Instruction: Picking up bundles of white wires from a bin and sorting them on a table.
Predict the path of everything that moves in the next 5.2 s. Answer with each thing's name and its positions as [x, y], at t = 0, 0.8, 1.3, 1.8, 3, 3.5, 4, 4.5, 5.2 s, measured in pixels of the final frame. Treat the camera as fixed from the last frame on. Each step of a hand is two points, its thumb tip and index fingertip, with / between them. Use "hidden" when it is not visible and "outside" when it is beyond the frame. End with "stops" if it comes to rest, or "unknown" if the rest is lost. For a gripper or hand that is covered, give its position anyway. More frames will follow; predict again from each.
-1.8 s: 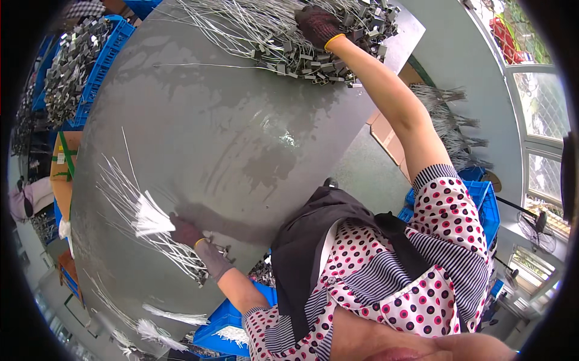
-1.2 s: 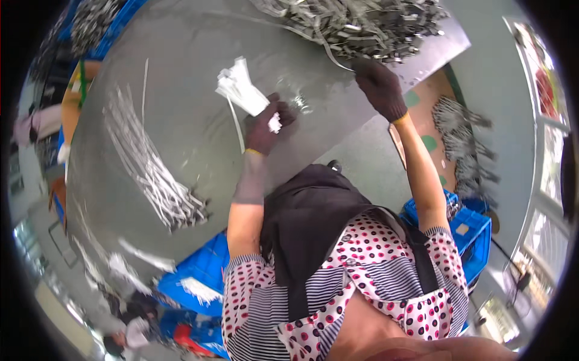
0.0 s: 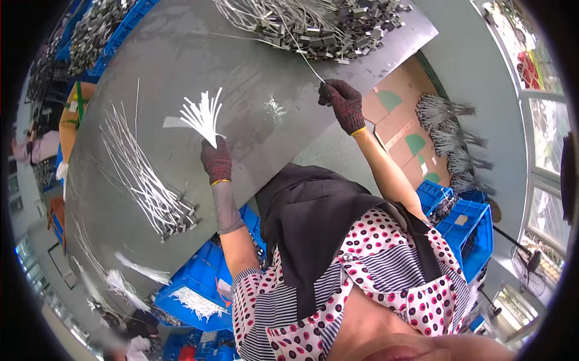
bundle of white sleeve tubes: [204, 122] [223, 144] [209, 108] [301, 80] [276, 98] [267, 81] [244, 78] [262, 104] [282, 68]
white wire with metal end block: [301, 54] [295, 69] [305, 51] [344, 115] [291, 91] [246, 56] [233, 40] stops
left hand: [218, 136]/[215, 138] [230, 159]/[223, 167] [230, 126]/[231, 129] [320, 90]/[321, 90] [299, 111]/[302, 108] [285, 98]/[285, 100] [260, 95]/[257, 101] [282, 117]/[290, 115] [306, 78]/[309, 78]
right hand: [328, 88]/[323, 86] [329, 94]/[327, 90] [328, 88]/[324, 90] [364, 168]/[363, 174] [319, 140]/[321, 149] [300, 91]/[295, 104] [307, 25]/[316, 25] [313, 27]/[321, 27] [364, 191]/[362, 196]

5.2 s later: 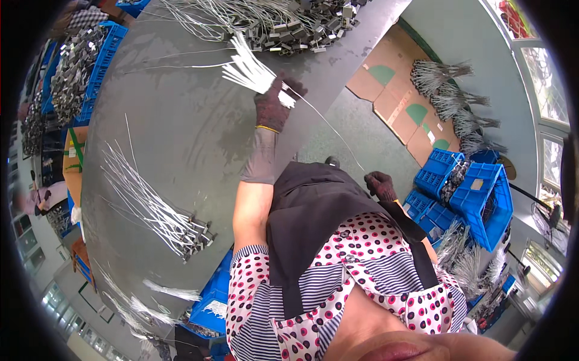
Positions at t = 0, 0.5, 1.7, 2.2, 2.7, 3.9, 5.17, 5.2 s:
bundle of white sleeve tubes: [254, 74] [215, 82] [214, 97] [208, 106] [282, 77] [250, 87] [200, 119] [201, 121]
white wire with metal end block: [312, 107] [306, 121] [187, 92] stops
white wire with metal end block: hidden hidden hidden hidden [310, 99] [294, 116] [299, 135] [299, 137]
left hand: [280, 78]/[284, 76] [240, 76]/[241, 69] [229, 112]/[229, 119] [230, 112]/[231, 112] [304, 91]/[304, 91] [273, 93]/[275, 94] [217, 105]/[222, 106] [219, 106]/[223, 108]
right hand: [367, 176]/[366, 181] [378, 188]/[378, 191] [268, 40]/[271, 44] [288, 51]/[285, 58] [347, 138]/[348, 141] [361, 162]/[363, 166] [385, 178]/[389, 181] [385, 179]/[388, 181]

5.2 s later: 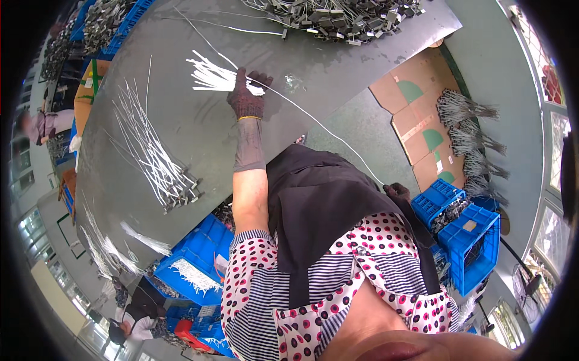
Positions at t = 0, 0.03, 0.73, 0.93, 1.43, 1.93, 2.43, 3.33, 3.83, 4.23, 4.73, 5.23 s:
bundle of white sleeve tubes: [220, 79] [221, 80] [254, 70] [234, 67] [249, 52] [277, 109] [248, 92] [284, 53] [247, 50] [211, 62] [242, 57] [259, 51]
white wire with metal end block: [312, 117] [312, 119] [243, 35] [238, 59] [229, 46] [215, 54] stops
white wire with metal end block: hidden hidden hidden hidden hidden hidden hidden [328, 101] [311, 100] [290, 92] [273, 71] [235, 23]
left hand: [240, 69]/[244, 72] [241, 71]/[245, 74] [281, 72]/[286, 74] [257, 69]/[262, 71] [268, 65]/[271, 70] [288, 134]/[295, 134] [273, 109]/[279, 107] [309, 66]/[311, 67] [274, 55]/[276, 51] [236, 53]/[239, 52] [266, 61]/[269, 60] [283, 69]/[284, 68]
right hand: [385, 187]/[388, 190] [384, 187]/[387, 190] [309, 96]/[301, 113] [300, 96]/[298, 115] [274, 55]/[282, 62] [295, 29]/[305, 26] [308, 48]/[317, 52] [365, 187]/[362, 187] [371, 190]/[371, 192] [367, 168]/[370, 173] [341, 137]/[346, 140] [271, 51]/[283, 46]

